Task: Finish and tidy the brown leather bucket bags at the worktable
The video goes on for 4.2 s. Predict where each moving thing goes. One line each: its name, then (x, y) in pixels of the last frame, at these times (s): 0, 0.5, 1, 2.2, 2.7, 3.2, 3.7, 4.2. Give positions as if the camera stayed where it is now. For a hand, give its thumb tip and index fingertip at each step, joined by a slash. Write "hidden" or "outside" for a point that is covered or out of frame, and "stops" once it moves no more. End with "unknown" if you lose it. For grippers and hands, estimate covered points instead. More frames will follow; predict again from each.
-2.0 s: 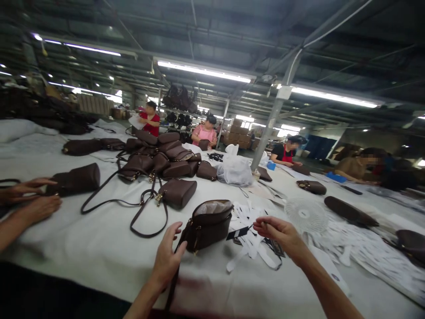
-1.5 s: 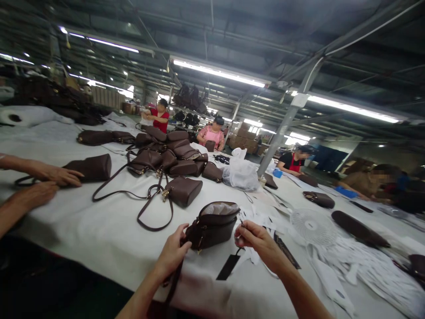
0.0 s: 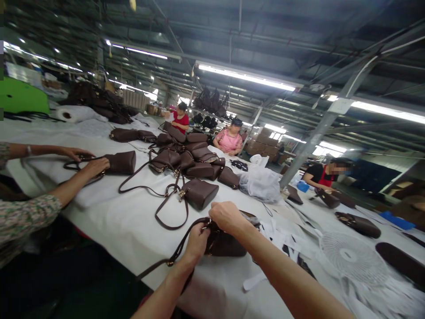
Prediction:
brown leather bucket bag: (228, 237) (229, 240) (228, 239) (232, 237) (234, 235) (233, 234) (233, 230) (228, 236)
black hang tag: hidden (220, 250) (203, 267) (209, 250) (215, 246) (217, 250) (230, 243) (208, 225)
left hand: (209, 229)/(214, 224) (207, 233)/(207, 235) (204, 237)/(203, 239) (202, 233)/(200, 233) (198, 229)/(195, 226) (201, 230)/(199, 229) (208, 228)/(208, 219) (195, 224)/(196, 219)
right hand: (214, 216)/(213, 219) (215, 218)/(208, 214) (206, 231)/(207, 233) (212, 227)/(212, 233) (200, 269)/(204, 252) (199, 250)/(204, 245) (223, 245)/(217, 237) (204, 218)/(202, 222)

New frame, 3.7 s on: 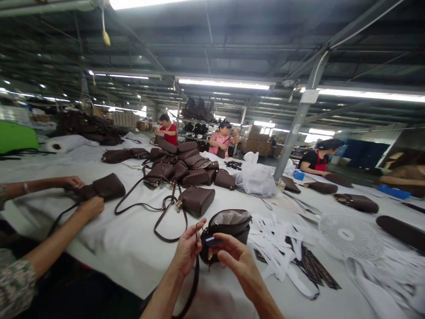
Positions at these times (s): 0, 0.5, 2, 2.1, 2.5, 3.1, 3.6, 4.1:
brown leather bucket bag: (228, 231) (224, 237) (221, 240) (225, 240) (225, 249) (222, 249) stops
black hang tag: (211, 241) (191, 228) (192, 288) stops
left hand: (204, 233)/(204, 224) (190, 231)/(192, 227) unknown
right hand: (216, 247)/(212, 241) (198, 224)/(198, 228) (213, 233)/(207, 219) (214, 233)/(210, 221) (216, 234)/(209, 215) (217, 237)/(211, 227) (218, 238)/(213, 229) (218, 236)/(213, 233)

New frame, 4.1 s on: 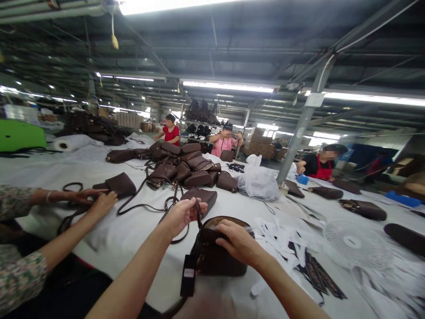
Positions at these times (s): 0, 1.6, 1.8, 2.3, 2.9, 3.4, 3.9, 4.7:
brown leather bucket bag: (222, 250) (242, 249) (252, 256) (236, 247) (231, 255) (228, 249) (233, 256) (229, 259)
left hand: (195, 197)/(200, 199) (220, 152)/(224, 159) (242, 155)/(239, 157) (204, 195)/(201, 196) (226, 196)/(225, 197) (208, 199)/(201, 204) (175, 190)/(181, 192) (223, 191)/(218, 197)
right hand: (220, 239)/(215, 235) (244, 203)/(242, 190) (238, 162)/(238, 136) unknown

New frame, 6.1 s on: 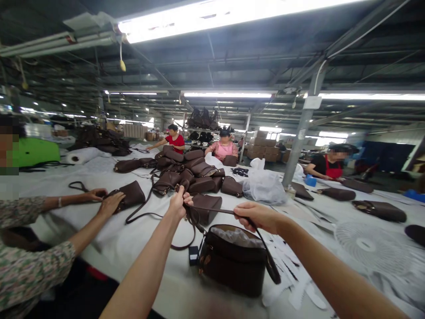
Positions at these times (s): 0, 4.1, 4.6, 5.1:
brown leather bucket bag: (234, 261) hidden hidden (283, 257)
right hand: (231, 210)/(238, 220) outside unknown

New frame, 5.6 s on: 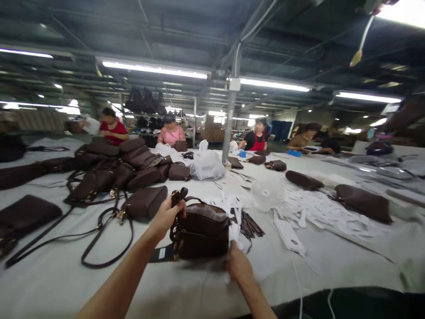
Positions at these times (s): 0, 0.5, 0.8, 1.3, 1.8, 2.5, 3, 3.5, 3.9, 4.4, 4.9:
brown leather bucket bag: (203, 233) (192, 243) (186, 249) (184, 242) (184, 244) (191, 241) (187, 248) (179, 255) (178, 261) (181, 256) (180, 261)
white paper tie strip: (234, 234) (233, 232) (177, 201) (175, 203) (180, 199) (175, 204) (191, 219) (194, 232) (188, 237) (179, 219) (190, 214)
left hand: (184, 201)/(182, 208) (171, 205)/(165, 206) (176, 210)/(170, 211) (176, 189)/(175, 189) (185, 213)/(182, 203) (179, 205)/(180, 199) (187, 205)/(193, 192) (189, 217)/(197, 200) (192, 216)/(187, 188) (176, 201)/(177, 212) (182, 207)/(187, 211)
right hand: (229, 263)/(227, 246) (233, 243)/(231, 244) (183, 215)/(179, 210) (185, 196)/(182, 198) (192, 197)/(180, 177) (204, 201)/(204, 193) (192, 210)/(191, 210) unknown

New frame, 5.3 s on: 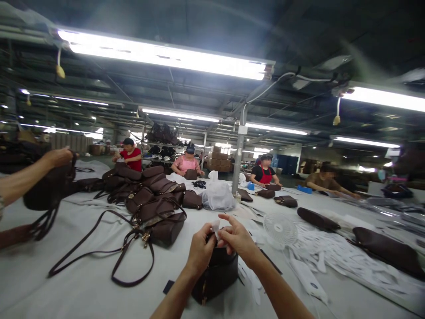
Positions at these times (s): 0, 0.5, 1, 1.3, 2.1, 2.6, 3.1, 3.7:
brown leather bucket bag: (216, 275) (214, 275) (214, 275) (214, 275) (215, 269) (188, 277) (179, 270) (192, 277)
white paper tie strip: (216, 228) (214, 230) (213, 232) (214, 234) (212, 214) (180, 198) (168, 205) (196, 240)
left hand: (218, 232)/(221, 235) (214, 232)/(217, 238) (211, 232)/(217, 237) (211, 234)/(215, 242) (217, 229)/(213, 239) (188, 211)/(180, 222) (174, 219)/(169, 227) (187, 263)/(194, 255)
right hand: (217, 230)/(218, 217) (214, 229)/(214, 223) (210, 226)/(215, 231) (213, 229)/(212, 230) (210, 201)/(208, 204) (205, 238)/(200, 234) (207, 232)/(205, 204) (195, 235)/(197, 235)

